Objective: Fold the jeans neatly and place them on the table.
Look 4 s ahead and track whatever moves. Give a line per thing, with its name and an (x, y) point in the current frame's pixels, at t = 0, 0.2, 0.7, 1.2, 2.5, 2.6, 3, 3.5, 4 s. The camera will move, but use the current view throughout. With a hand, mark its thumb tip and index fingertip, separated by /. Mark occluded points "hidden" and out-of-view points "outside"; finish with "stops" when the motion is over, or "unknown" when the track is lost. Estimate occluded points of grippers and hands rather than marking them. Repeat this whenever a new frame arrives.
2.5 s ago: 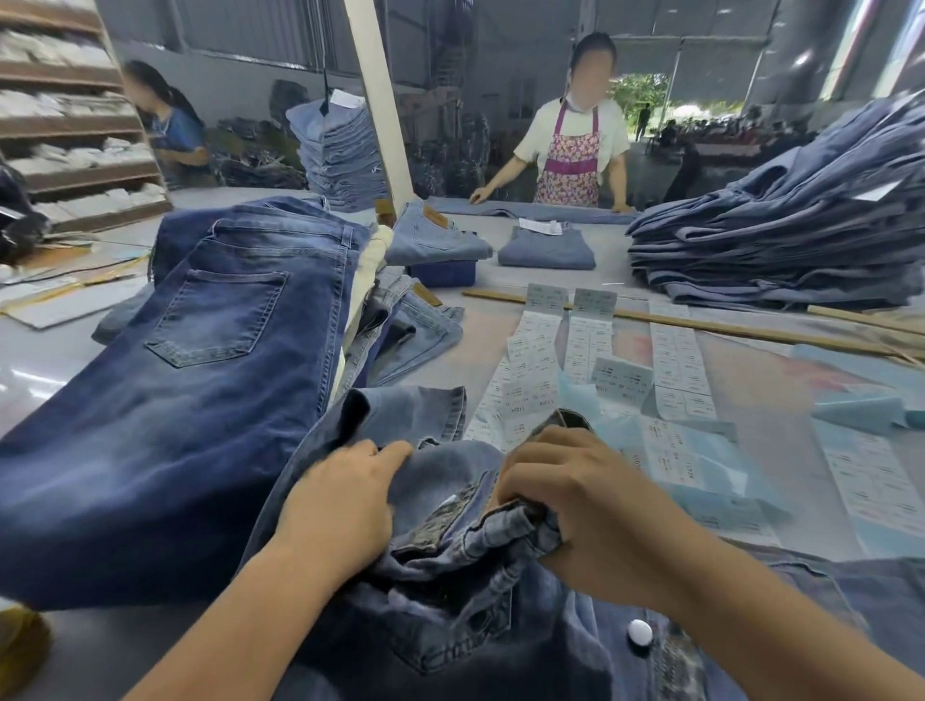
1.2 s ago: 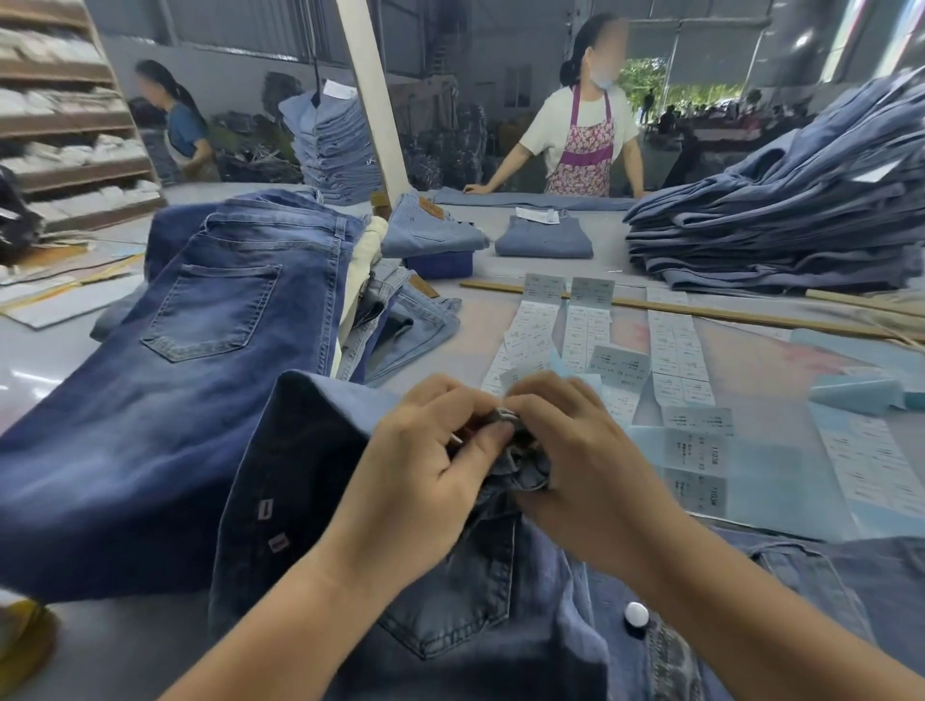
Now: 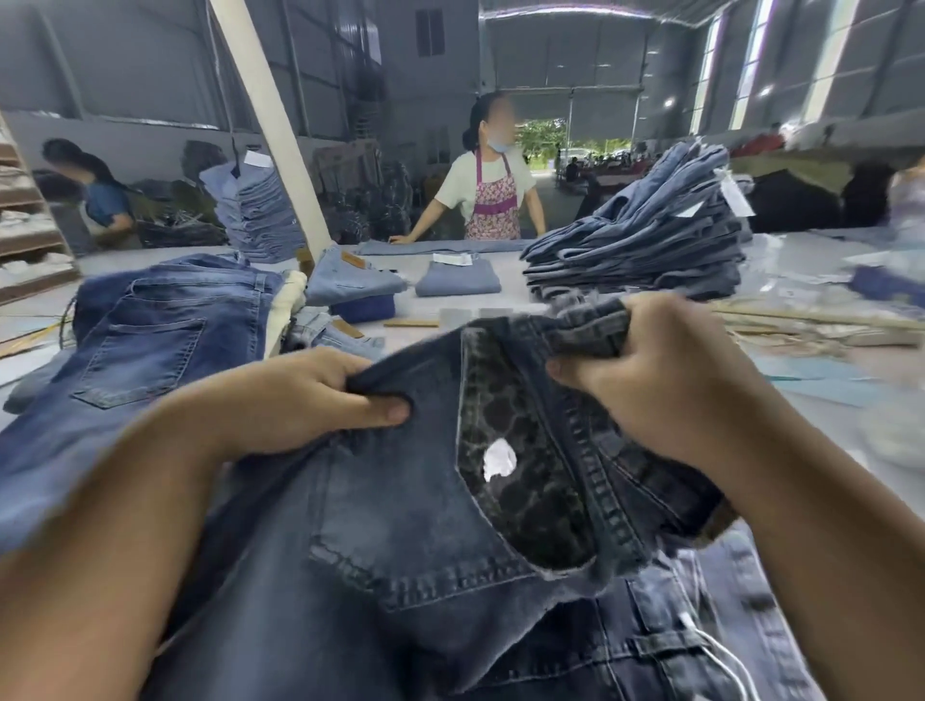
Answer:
blue jeans with camouflage pocket flap: (412, 506) (457, 552) (494, 529) (502, 546) (480, 537) (473, 521) (435, 537) (485, 526) (507, 524)
left hand: (424, 416)/(413, 429) (495, 451)/(473, 450) (520, 397)/(498, 414) (530, 434)/(497, 446) (264, 480)/(242, 478) (255, 452)/(230, 446) (420, 519)/(399, 483) (669, 512)/(635, 508) (697, 547)/(683, 501)
right hand: (547, 360)/(577, 375) (592, 445)/(671, 454) (660, 497)/(650, 499) (673, 521)/(667, 477) (302, 617)/(335, 513) (297, 611)/(338, 498) (414, 579)/(445, 532) (654, 557)/(655, 526) (670, 575)/(680, 505)

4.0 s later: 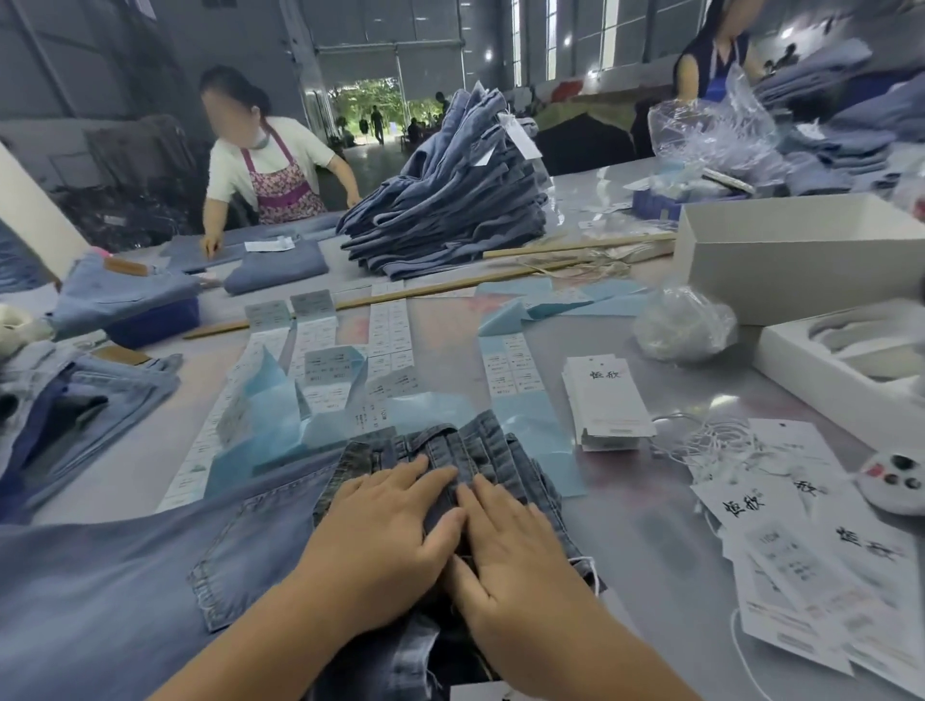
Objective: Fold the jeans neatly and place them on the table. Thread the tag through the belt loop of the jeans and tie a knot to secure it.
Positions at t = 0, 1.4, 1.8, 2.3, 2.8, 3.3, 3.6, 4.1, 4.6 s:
blue jeans with camouflage pocket flap: (253, 556) (260, 562) (227, 572) (214, 590) (178, 579) (213, 601) (222, 593) (229, 594) (245, 595)
left hand: (464, 506)/(462, 458) (473, 435)/(423, 482) (386, 467)/(393, 482) (330, 489)/(361, 489) (378, 485)/(392, 445) (408, 518)/(383, 474) (411, 520)/(403, 471) (412, 508)/(406, 485) (390, 482)/(401, 446)
right hand: (441, 543)/(454, 464) (440, 469)/(467, 479) (370, 522)/(353, 458) (390, 485)/(377, 506) (383, 490)/(383, 515) (404, 475)/(397, 495) (423, 488)/(405, 492) (424, 484)/(407, 494) (439, 471)/(435, 456)

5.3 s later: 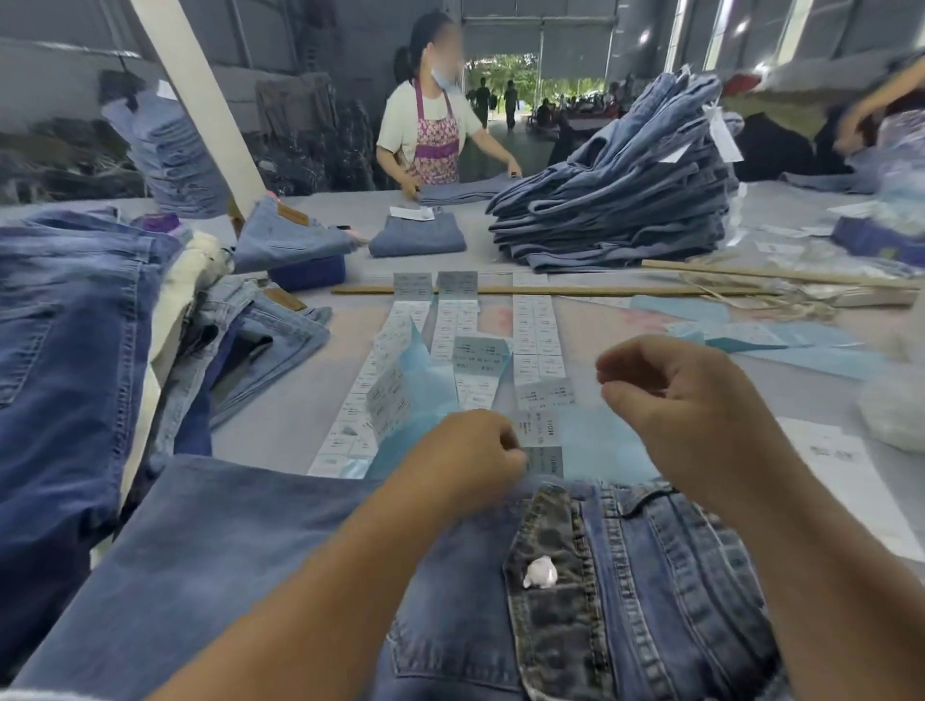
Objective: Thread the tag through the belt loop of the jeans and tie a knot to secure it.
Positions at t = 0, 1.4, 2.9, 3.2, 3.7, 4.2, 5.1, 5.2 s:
blue sticker backing strip: (542, 437) (563, 397) (570, 398) (569, 396) (570, 396) (560, 388) (561, 399) (556, 404)
left hand: (516, 450)/(521, 460) (549, 427)/(554, 435) (562, 422)/(558, 430) (550, 414)/(551, 432) (544, 417)/(556, 426) (557, 414)/(532, 432) (522, 412)/(520, 427) (511, 405)/(510, 419)
right hand: (601, 381)/(586, 364) (554, 417)/(550, 443) (563, 419)/(551, 435) (555, 422)/(541, 432) (553, 424)/(538, 427) (556, 403)/(537, 428) (579, 401)/(557, 425) (585, 402)/(562, 427)

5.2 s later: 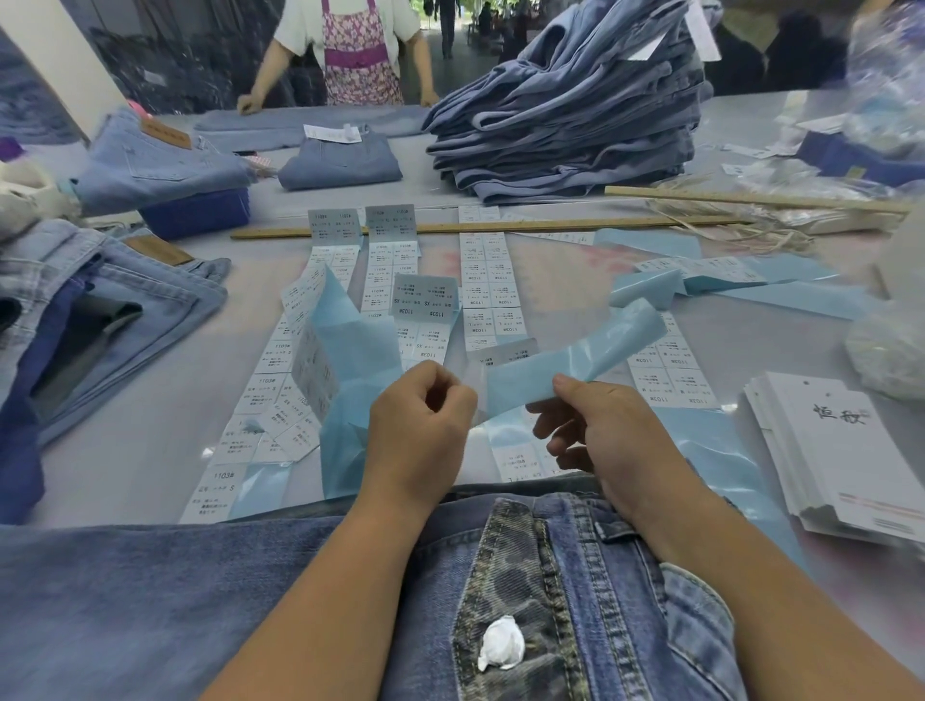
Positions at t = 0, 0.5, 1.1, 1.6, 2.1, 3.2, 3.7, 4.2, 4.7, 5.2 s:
blue sticker backing strip: (520, 383) (499, 389) (519, 425) stops
small white size sticker: (470, 379) (441, 367) (532, 360) (723, 403) (901, 443) (851, 455) (843, 459) (835, 457) (833, 460) (842, 461)
white paper hang tag: (848, 448) (848, 448) (848, 448) (848, 448) (848, 448) (848, 448) (848, 448) (848, 448) (848, 448) (856, 467)
left hand: (461, 393)/(460, 411) (416, 369)/(426, 380) (517, 367)/(513, 395) outside (877, 381)/(881, 393) (797, 437)/(819, 445) (825, 444)/(820, 449) (832, 450)/(817, 428) (836, 451)/(839, 438) (834, 450)/(837, 436)
right hand: (556, 375)/(528, 410) (563, 378)/(545, 421) (614, 385)/(620, 378) (916, 434)/(918, 443) outside/(917, 448) (881, 435)/(870, 449) (871, 440)/(866, 455) (855, 442)/(870, 456) (844, 435)/(897, 432) (848, 429)/(891, 438)

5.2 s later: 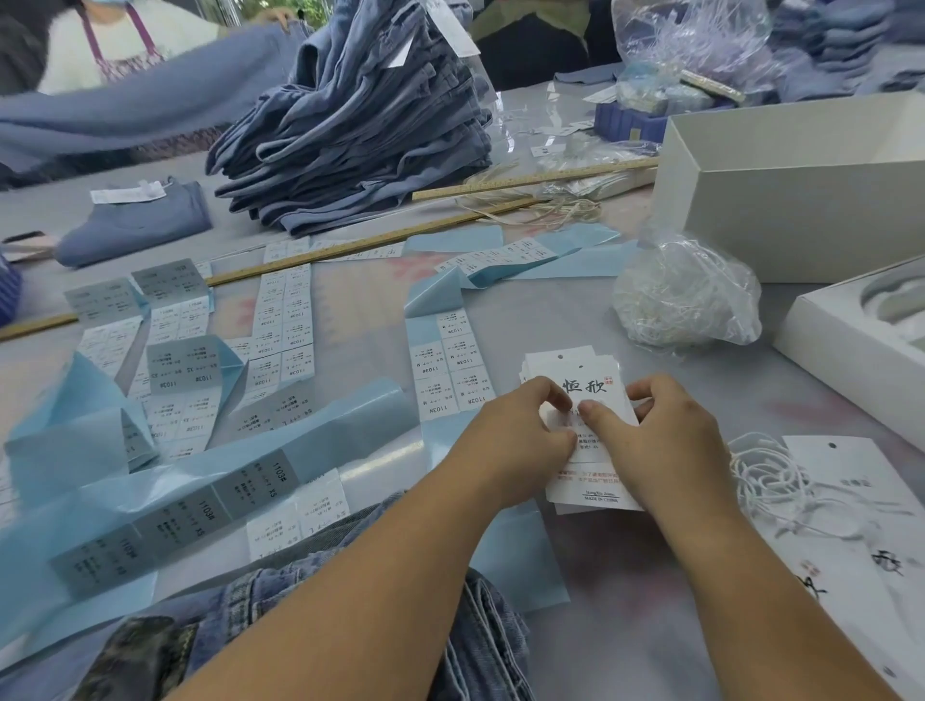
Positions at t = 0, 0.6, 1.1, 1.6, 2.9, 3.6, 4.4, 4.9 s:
small white size sticker: (584, 431) (591, 430) (607, 420) (604, 415) (605, 450) (631, 586) (575, 596) outside
white paper hang tag: (587, 437) (593, 434) (609, 420) (605, 418) (613, 451) (641, 581) (588, 622) outside
white tag string: hidden hidden hidden hidden hidden (685, 506) (706, 496) outside
left hand: (573, 423)/(575, 407) (580, 428)/(541, 455) (580, 422)/(541, 447) (557, 413)/(542, 448) (587, 414)/(593, 426) (607, 528)/(606, 528) (528, 480)/(584, 462) outside
right hand: (581, 398)/(621, 395) (590, 399)/(630, 410) (613, 386)/(629, 422) (626, 375)/(640, 390) (669, 369)/(655, 378) (687, 509)/(680, 514) (726, 483)/(720, 493) unknown

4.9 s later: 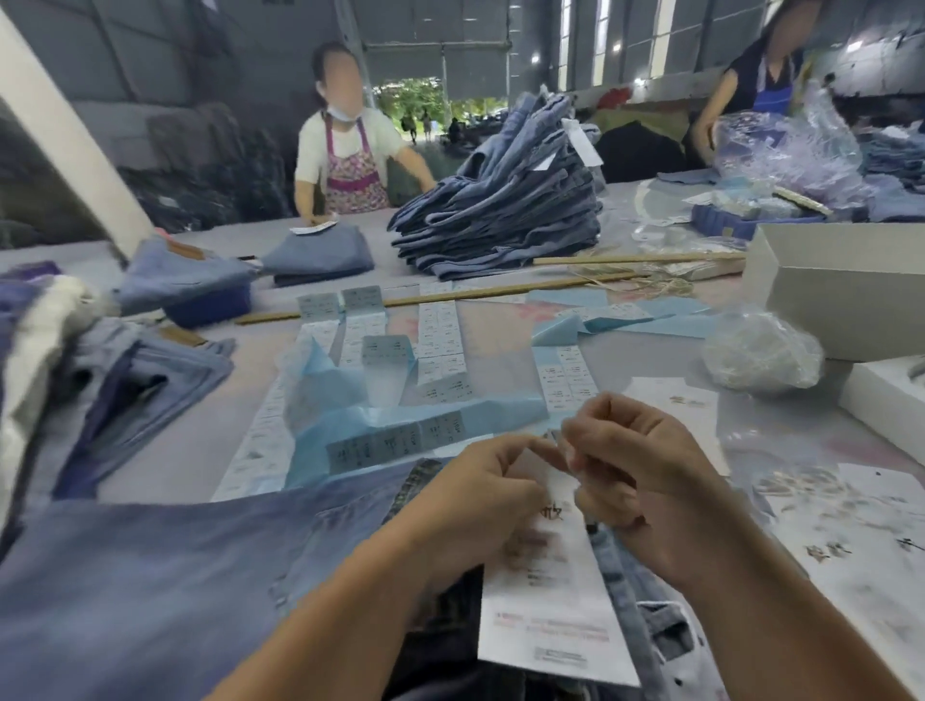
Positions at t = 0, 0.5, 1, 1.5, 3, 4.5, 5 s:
small white size sticker: (542, 561) (515, 600) (508, 625) (523, 660) (537, 649) hidden hidden
white paper hang tag: (549, 578) (520, 612) (510, 632) (525, 652) (542, 658) (592, 647) outside
white tag string: (564, 441) (526, 483) (518, 474) (530, 518) (536, 528) (570, 532) (532, 523)
left hand: (534, 503)/(577, 476) (522, 486)/(528, 484) (513, 498)/(540, 467) (524, 509)/(546, 510) (491, 540)/(524, 484) (531, 522)/(555, 514) (534, 518)/(527, 488)
right hand: (561, 440)/(585, 456) (532, 490)/(513, 480) (517, 489)/(550, 536) (529, 538)/(579, 557) (523, 530)/(539, 550) (536, 526)/(540, 545) (524, 536)/(537, 563)

